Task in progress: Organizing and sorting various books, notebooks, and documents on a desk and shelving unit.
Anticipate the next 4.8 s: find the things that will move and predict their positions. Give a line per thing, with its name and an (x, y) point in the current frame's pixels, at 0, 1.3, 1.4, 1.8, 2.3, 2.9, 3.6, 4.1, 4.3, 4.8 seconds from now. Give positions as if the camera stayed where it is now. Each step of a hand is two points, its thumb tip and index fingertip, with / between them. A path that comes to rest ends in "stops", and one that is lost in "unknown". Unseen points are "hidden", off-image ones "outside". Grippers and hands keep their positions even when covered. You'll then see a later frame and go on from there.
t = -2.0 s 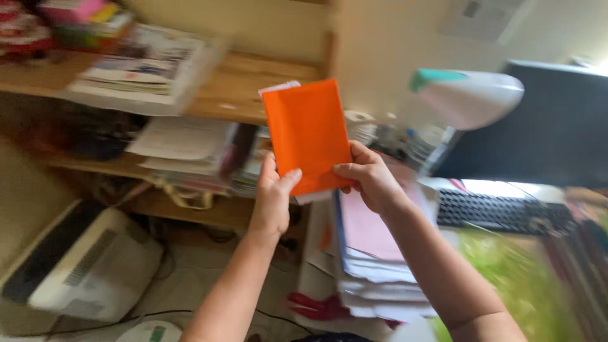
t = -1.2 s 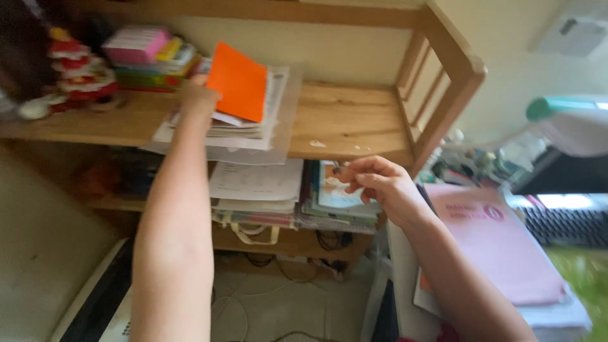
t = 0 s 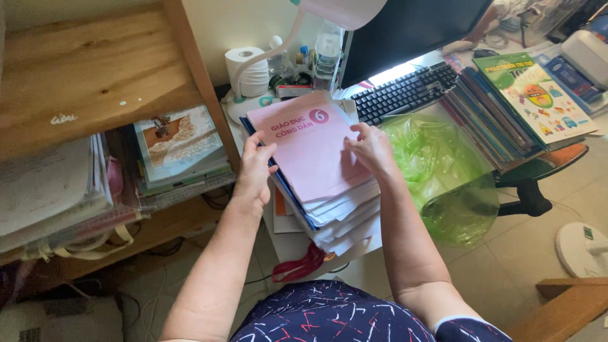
pink textbook with a bundle of loose papers: (312, 144) (311, 126) (315, 122) (336, 91) (317, 144) (330, 138) (324, 121) (314, 133) (315, 133) (329, 115)
left hand: (272, 145)/(264, 132) (272, 131)/(278, 115) (272, 126)/(278, 104) (239, 130)/(251, 126) (252, 144)/(251, 145) (266, 126)/(275, 139) (288, 126)/(286, 117) (269, 152)/(265, 134) (269, 152)/(264, 142) (250, 140)/(251, 142)
right hand: (345, 141)/(353, 127) (358, 117)/(353, 108) (360, 113)/(357, 99) (383, 99)/(370, 71) (354, 134)/(343, 105) (355, 135)/(342, 108) (346, 124)/(342, 100) (346, 127)/(346, 98) (343, 125)/(342, 105) (361, 120)/(336, 107)

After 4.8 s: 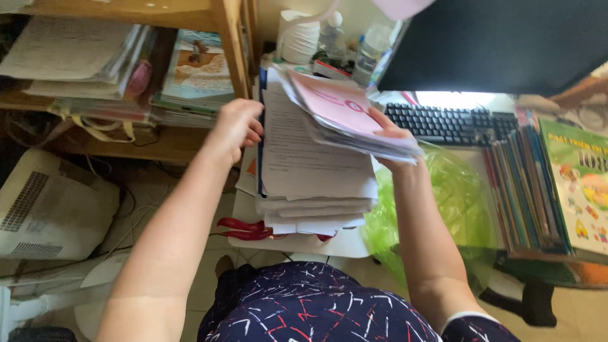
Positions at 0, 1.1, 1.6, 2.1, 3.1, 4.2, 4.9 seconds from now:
pink textbook with a bundle of loose papers: (344, 112) (340, 141) (342, 142) (369, 159) (357, 86) (364, 103) (360, 108)
left hand: (258, 106)/(262, 109) (308, 140)/(294, 115) (304, 146)/(296, 123) (340, 165)/(341, 161) (286, 114)/(294, 94) (315, 129)/(315, 109) (310, 128)/(308, 103)
right hand: (381, 133)/(366, 110) (360, 152)/(356, 137) (369, 153)/(369, 137) (393, 175)/(392, 155) (391, 127)/(401, 83) (391, 130)/(387, 114) (388, 142)/(392, 113)

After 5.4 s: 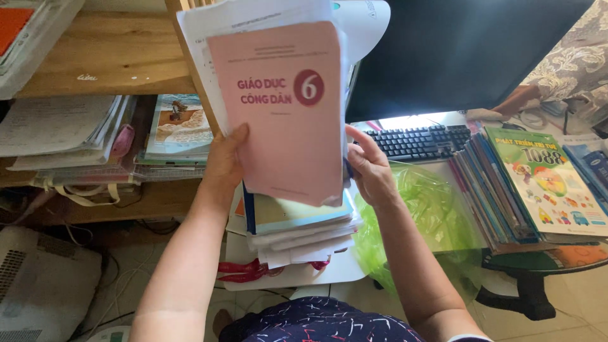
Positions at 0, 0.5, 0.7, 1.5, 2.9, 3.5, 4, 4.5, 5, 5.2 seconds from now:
pink textbook with a bundle of loose papers: (283, 114) (284, 113) (285, 115) (275, 128) (276, 173) (280, 168) (278, 163) (287, 147) (304, 114) (307, 121)
small blue cartoon booklet: hidden (339, 254) (339, 254) (393, 218) (278, 152) (275, 162) (265, 169) (267, 163) (266, 138) (276, 152)
left hand: (245, 126)/(245, 114) (250, 126)/(247, 119) (252, 124)/(247, 117) (241, 135)/(240, 125) (244, 170)/(246, 166) (243, 158)/(247, 160) (252, 169)/(251, 159) (255, 168)/(252, 143) (260, 151)/(253, 125) (265, 162)/(264, 150)
right hand: (356, 149)/(348, 128) (356, 145)/(352, 132) (372, 149)/(359, 140) (395, 206)/(391, 201) (312, 153)/(303, 127) (316, 168)/(302, 152) (330, 163)/(327, 150) (332, 161)/(321, 137) (334, 135)/(335, 114) (327, 157)/(324, 142)

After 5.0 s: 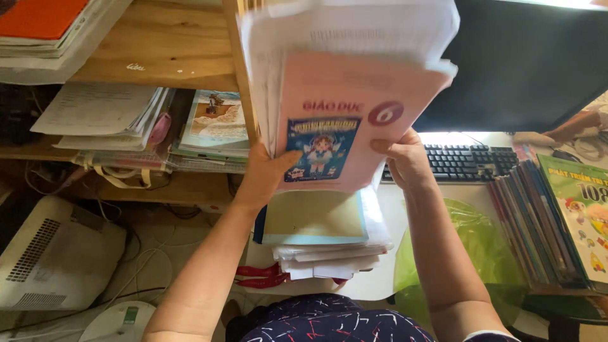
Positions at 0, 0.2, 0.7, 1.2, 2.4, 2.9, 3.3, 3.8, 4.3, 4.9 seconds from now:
pink textbook with a bundle of loose papers: (347, 119) (347, 125) (332, 119) (224, 111) (83, 27) (71, 27) (74, 26) (86, 28) (53, 17) (53, 17)
small blue cartoon booklet: (320, 149) (322, 162) (309, 162) (201, 152) (70, 42) (56, 40) (69, 35) (61, 27) outside outside
pale green book with blue spine: (313, 217) (313, 217) (313, 217) (313, 217) (313, 217) (313, 217) (313, 217) (313, 217) (313, 217) (326, 175)
left hand: (298, 153)/(294, 125) (299, 162)/(299, 150) (291, 160)/(292, 139) (188, 140)/(197, 123) (50, 50)/(35, 25) (71, 45)/(50, 23) (101, 62)/(75, 38) (90, 43)/(62, 35) (129, 40)/(106, 6) (288, 169)/(281, 153)
right hand: (375, 144)/(378, 122) (362, 164)/(361, 148) (359, 173)/(358, 153) (274, 154)/(268, 109) (134, 53)/(159, 25) (100, 82)/(124, 60) (114, 86)/(133, 66) (137, 90)/(150, 66) (227, 107)/(236, 87) (375, 174)/(378, 165)

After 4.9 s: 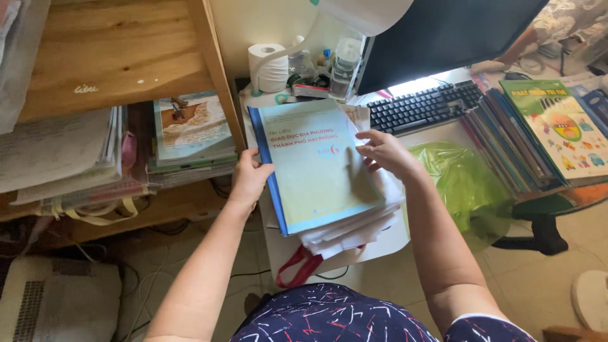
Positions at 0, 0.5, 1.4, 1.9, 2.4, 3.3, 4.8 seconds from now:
pale green book with blue spine: (315, 163) (330, 153) (298, 145) (184, 174) (85, 192) (64, 192) outside
left hand: (272, 165)/(259, 150) (276, 157)/(272, 146) (230, 178)/(218, 159) (150, 202)/(137, 187) (99, 206)/(88, 191) (71, 219)/(60, 197) (41, 226)/(51, 231)
right hand: (357, 150)/(356, 140) (353, 154)/(351, 135) (351, 196)/(331, 162) (290, 204)/(275, 170) (228, 169)/(223, 138) (208, 182)/(194, 153) (84, 239)/(69, 170)

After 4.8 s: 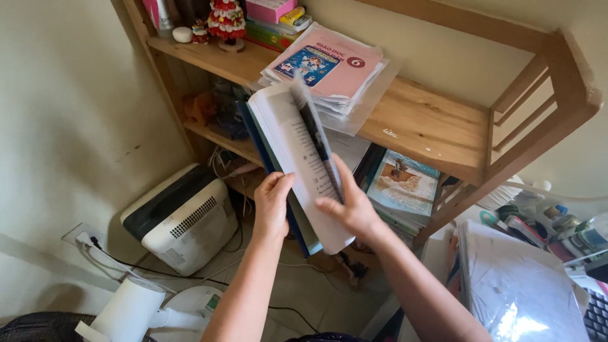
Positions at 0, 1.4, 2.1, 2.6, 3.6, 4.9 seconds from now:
pale green book with blue spine: (295, 169) (299, 158) (293, 137) (317, 112) (335, 64) (358, 70)
left hand: (291, 176)/(292, 183) (265, 168)/(275, 166) (246, 152)/(259, 148) (268, 111)/(259, 77) (273, 70)/(273, 60) (447, 255)/(452, 239)
right hand: (315, 205)/(337, 156) (373, 167)/(340, 147) (379, 176)/(347, 150) (366, 165)/(360, 135) (367, 100)/(376, 90) (534, 291)/(548, 278)

